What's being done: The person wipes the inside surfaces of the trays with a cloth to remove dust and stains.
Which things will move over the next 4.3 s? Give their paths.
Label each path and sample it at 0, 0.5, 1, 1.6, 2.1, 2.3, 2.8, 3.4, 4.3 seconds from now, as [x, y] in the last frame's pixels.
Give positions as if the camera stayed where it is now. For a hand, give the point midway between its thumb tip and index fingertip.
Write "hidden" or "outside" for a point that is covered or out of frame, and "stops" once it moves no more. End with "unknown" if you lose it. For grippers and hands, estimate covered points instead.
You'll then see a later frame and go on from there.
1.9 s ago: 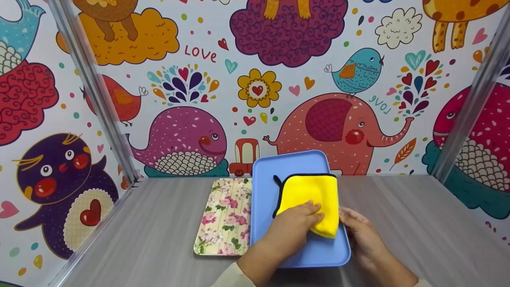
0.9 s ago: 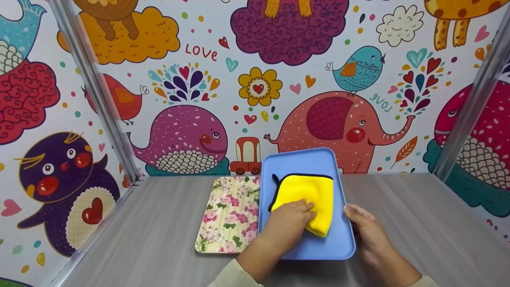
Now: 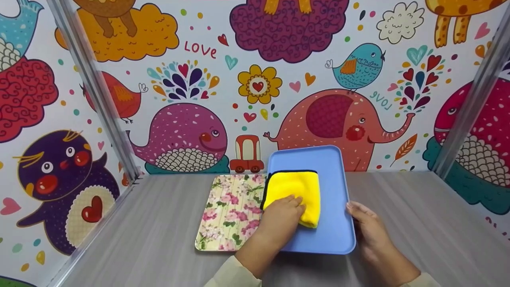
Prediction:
yellow cloth with black trim: [292, 197] [288, 195] [282, 194] [290, 195] [301, 197] [305, 199] [313, 203] [319, 208] [320, 210]
left hand: [302, 215] [296, 215] [293, 214] [302, 215] [311, 219] [315, 221] [323, 226] [331, 231] [328, 235]
right hand: [343, 206] [347, 207] [350, 205] [349, 203] [348, 203] [347, 204] [345, 205] [347, 203] [353, 202]

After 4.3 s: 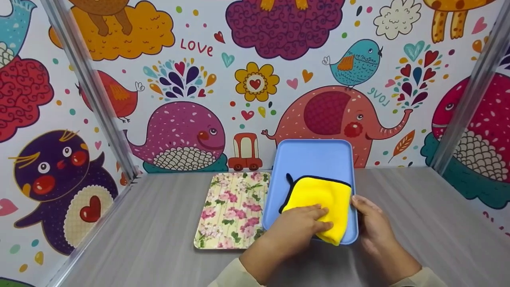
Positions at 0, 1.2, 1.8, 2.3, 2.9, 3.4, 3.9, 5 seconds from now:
blue plastic tray: [312, 191] [326, 188] [329, 187] [331, 187] [333, 187] [330, 187] [328, 189] [322, 200]
yellow cloth with black trim: [318, 207] [312, 208] [308, 206] [305, 205] [295, 203] [292, 201] [290, 198] [296, 185]
left hand: [327, 232] [320, 230] [316, 230] [312, 230] [304, 229] [301, 226] [302, 220] [288, 191]
right hand: [351, 199] [361, 194] [365, 196] [366, 195] [369, 196] [364, 195] [363, 195] [356, 203]

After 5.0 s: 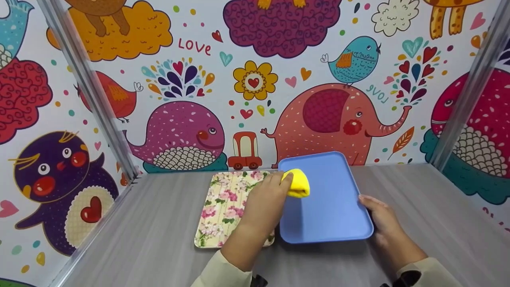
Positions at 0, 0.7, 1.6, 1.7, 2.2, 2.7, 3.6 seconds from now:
yellow cloth with black trim: [296, 183] [297, 183] [281, 183] [273, 184] [243, 183] [207, 176] [177, 208]
left hand: [288, 189] [287, 189] [271, 188] [264, 190] [235, 189] [199, 184] [182, 223]
right hand: [355, 200] [350, 203] [355, 211] stops

